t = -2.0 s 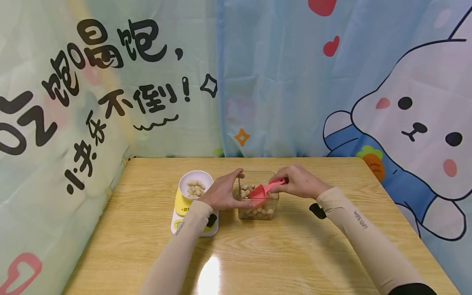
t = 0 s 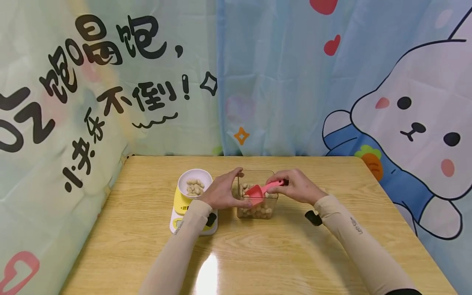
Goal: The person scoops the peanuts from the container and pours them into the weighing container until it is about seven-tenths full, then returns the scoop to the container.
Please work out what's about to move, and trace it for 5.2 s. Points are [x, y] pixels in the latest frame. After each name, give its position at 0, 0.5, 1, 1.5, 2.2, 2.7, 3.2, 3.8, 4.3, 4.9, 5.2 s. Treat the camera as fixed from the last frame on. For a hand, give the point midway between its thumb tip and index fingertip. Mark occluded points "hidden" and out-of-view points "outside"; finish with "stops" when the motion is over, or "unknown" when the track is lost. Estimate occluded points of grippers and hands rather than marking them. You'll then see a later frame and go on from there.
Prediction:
pink plastic scoop: [261, 190] [263, 189] [260, 192] [264, 190] [259, 185] [262, 184] [262, 184] [263, 182] [254, 169] [220, 169] [216, 177]
scoopful of peanuts: hidden hidden hidden hidden [246, 189] [247, 187] [248, 186] [249, 183] [239, 170] [208, 172] [204, 183]
left hand: [263, 183] [263, 183] [263, 183] [263, 183] [263, 183] [262, 182] [225, 167] [213, 180] stops
right hand: [279, 186] [282, 184] [277, 189] [284, 185] [280, 181] [285, 181] [285, 180] [288, 178] [280, 167] [246, 166] [238, 174]

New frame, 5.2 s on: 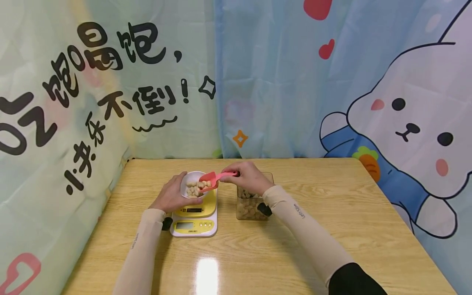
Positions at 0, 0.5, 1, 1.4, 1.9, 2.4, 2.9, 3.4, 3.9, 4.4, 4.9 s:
pink plastic scoop: [215, 179] [217, 180] [225, 176] [243, 171] [264, 177] [268, 179] [269, 181] [269, 179] [268, 182] [264, 188] [258, 190]
left hand: [213, 183] [213, 182] [213, 183] [213, 183] [214, 180] [247, 177] [262, 184] stops
right hand: [236, 175] [238, 178] [250, 173] [269, 169] [288, 174] [291, 177] [289, 178] [285, 177] [283, 180] [281, 184] [278, 186]

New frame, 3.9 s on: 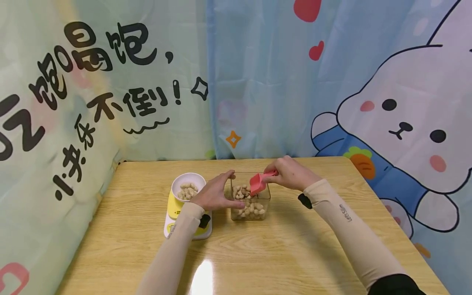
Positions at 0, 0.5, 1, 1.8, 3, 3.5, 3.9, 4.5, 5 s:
pink plastic scoop: [261, 181] [257, 187] [252, 189] [249, 187] [248, 188] [252, 188] [253, 185] stops
left hand: [255, 184] [255, 186] [255, 186] [253, 186] [254, 185] [245, 180] [219, 176] [207, 181] [203, 183]

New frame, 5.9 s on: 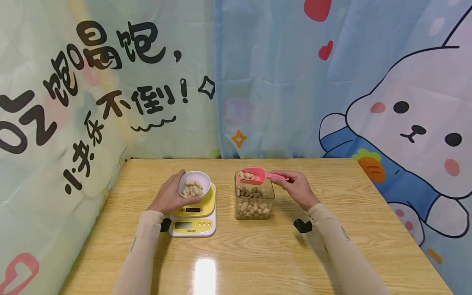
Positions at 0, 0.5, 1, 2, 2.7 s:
pink plastic scoop: [260, 176] [251, 170] [234, 167] [220, 179] [227, 173]
scoopful of peanuts: [247, 176] [238, 171] [220, 169] [210, 183] hidden
right hand: [284, 174] [276, 169] [261, 164] [242, 174] [252, 169]

